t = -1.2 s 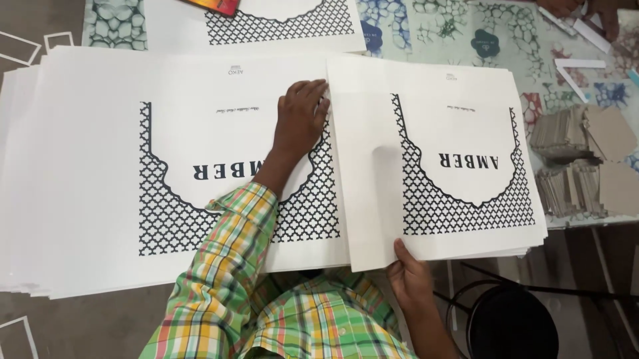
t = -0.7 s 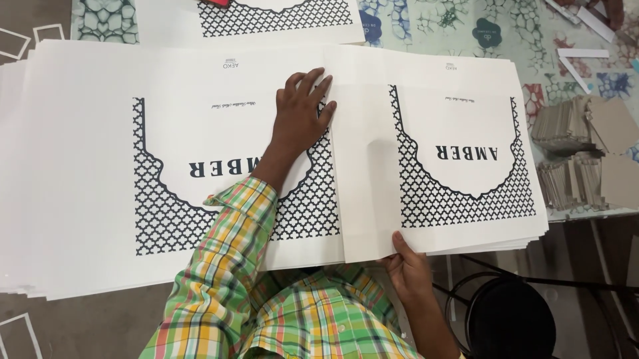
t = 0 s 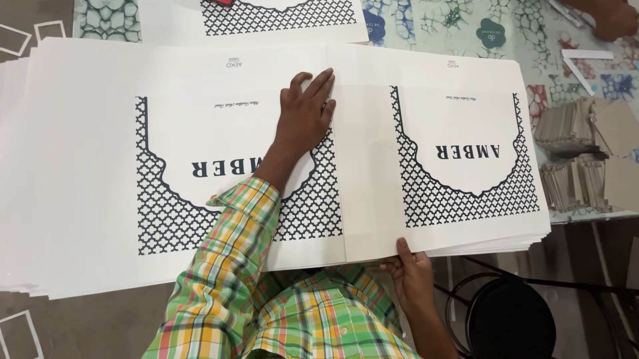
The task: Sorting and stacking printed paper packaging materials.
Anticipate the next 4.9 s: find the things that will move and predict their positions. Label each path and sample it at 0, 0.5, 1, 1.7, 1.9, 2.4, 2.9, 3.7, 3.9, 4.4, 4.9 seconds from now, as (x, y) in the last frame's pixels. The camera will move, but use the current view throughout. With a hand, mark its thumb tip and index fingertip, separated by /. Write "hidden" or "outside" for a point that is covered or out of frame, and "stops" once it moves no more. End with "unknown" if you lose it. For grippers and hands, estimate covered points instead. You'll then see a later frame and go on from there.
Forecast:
left hand: (332, 105)/(331, 78) (332, 106)/(329, 78) (333, 108)/(328, 77) (339, 111)/(329, 76) (339, 111)/(329, 76) (336, 108)/(328, 83) (336, 107)/(321, 94) (338, 107)/(334, 75) (337, 89)/(331, 60) (339, 207)/(320, 156) (286, 151)/(283, 120)
right hand: (403, 240)/(394, 241) (402, 238)/(394, 241) (399, 244)/(393, 251) (401, 243)/(395, 254) (394, 254)/(391, 267) (348, 255)/(348, 238) (348, 253)/(347, 236) (344, 260)/(343, 236) (342, 262)/(342, 238) (340, 262)/(340, 242) (333, 260)/(342, 240)

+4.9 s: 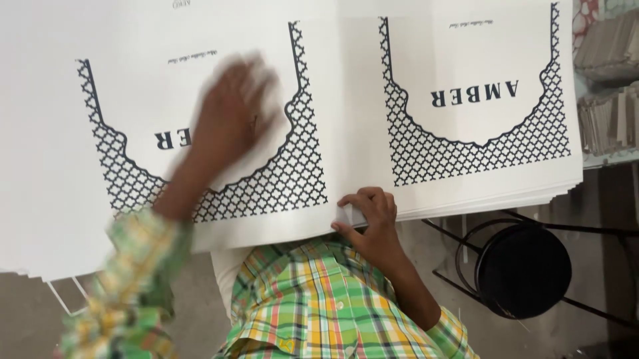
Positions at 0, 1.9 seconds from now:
white AMBER printed paper sheet: (160, 133) (189, 127)
left hand: (275, 114)/(266, 79) (15, 126)/(29, 113)
right hand: (334, 229)/(343, 208) (350, 225)/(349, 206)

